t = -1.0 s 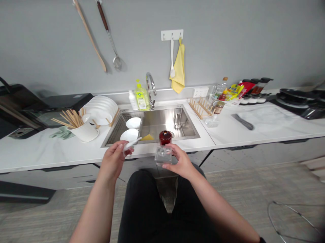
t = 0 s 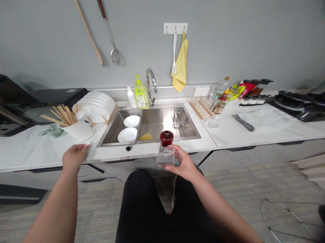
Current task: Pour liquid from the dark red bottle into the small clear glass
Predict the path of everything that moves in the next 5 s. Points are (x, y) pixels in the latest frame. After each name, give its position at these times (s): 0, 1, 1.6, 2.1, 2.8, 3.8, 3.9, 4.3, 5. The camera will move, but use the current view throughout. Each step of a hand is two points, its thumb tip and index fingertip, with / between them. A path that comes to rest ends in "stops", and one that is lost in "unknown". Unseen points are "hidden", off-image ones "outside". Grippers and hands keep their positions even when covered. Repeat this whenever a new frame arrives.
small clear square glass bottle: (166, 157) (171, 155) (174, 154) (191, 143) (188, 133) (174, 123) stops
round dark red bottle: (167, 138) (167, 138) (167, 138) (167, 139) (158, 127) (157, 123) (158, 124) (160, 126) (160, 127)
whitish spray pump cap with tube: (80, 146) (87, 146) (90, 146) stops
right hand: (164, 169)/(167, 148) (170, 168)/(172, 147) (174, 166)/(175, 145) (189, 153)/(191, 137) (186, 141)/(189, 127) (173, 128)/(175, 118) (173, 128)/(174, 118) (171, 130)/(172, 119) (171, 130)/(172, 118)

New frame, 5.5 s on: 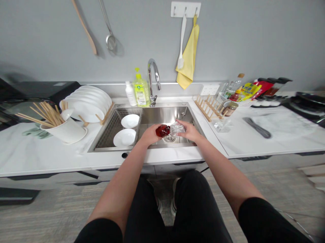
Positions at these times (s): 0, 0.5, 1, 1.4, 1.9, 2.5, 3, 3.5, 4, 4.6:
right hand: (175, 135)/(175, 121) (175, 134)/(174, 120) (176, 133)/(173, 119) (176, 132)/(172, 118) (176, 131)/(171, 117) (176, 131)/(171, 117) stops

